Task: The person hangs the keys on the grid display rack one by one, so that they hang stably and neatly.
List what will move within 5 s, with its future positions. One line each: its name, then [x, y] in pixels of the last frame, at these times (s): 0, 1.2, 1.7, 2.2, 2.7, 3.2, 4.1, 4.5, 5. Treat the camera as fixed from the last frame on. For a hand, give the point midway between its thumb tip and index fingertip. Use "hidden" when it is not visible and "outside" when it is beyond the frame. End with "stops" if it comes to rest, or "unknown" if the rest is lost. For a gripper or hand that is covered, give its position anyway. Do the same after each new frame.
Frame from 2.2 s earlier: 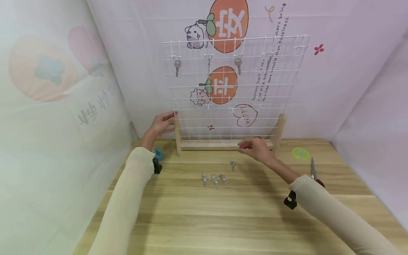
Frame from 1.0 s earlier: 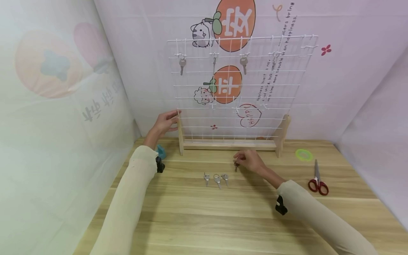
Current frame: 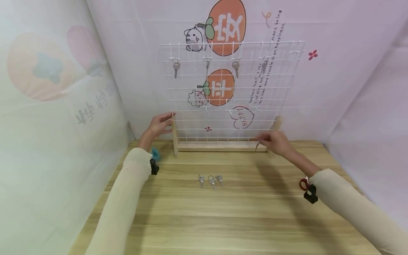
silver key with ring: [257, 146] [299, 69] [299, 61] [299, 63] [292, 62] stops
right hand: [262, 141] [309, 60] [311, 48] [310, 50] [310, 57] [290, 80] [251, 125] [236, 138] [220, 153]

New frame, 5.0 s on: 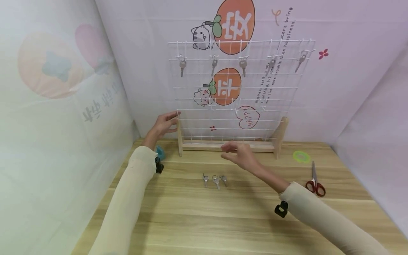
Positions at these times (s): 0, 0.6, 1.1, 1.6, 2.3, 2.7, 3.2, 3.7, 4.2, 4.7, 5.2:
silver key with ring: [206, 180] [206, 180] [206, 179] [205, 179] [209, 150] [209, 128] [212, 116] stops
right hand: [225, 153] [214, 165] [208, 173] [208, 171] [212, 146] [214, 122] [217, 109] [217, 108] [220, 110] [220, 122] [222, 145]

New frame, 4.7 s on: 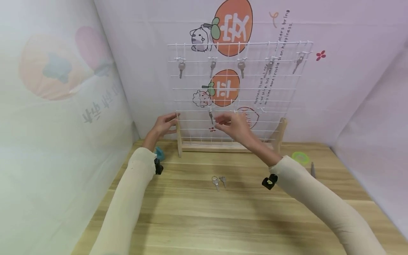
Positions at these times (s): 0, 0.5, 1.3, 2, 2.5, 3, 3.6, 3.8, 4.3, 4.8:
silver key with ring: [216, 183] [216, 183] [216, 183] [216, 183] [217, 182] [221, 171] [228, 148] [233, 134] [238, 123] [235, 121]
right hand: [219, 123] [221, 145] [221, 173] [219, 179] [221, 175] [224, 165] [232, 142] [238, 128] [243, 115] [242, 115]

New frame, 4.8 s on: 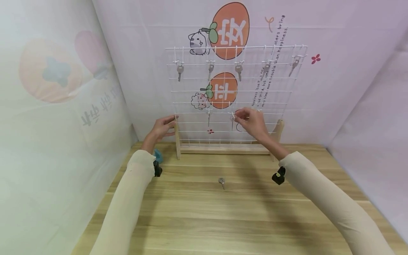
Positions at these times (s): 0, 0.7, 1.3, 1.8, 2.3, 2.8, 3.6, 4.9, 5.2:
silver key with ring: [222, 182] [222, 182] [222, 182] [222, 182] [222, 182] [222, 184] [224, 185] [251, 146] [260, 128]
right hand: [239, 117] [241, 128] [233, 156] [228, 174] [226, 181] [226, 184] [229, 183] [256, 139] [266, 121]

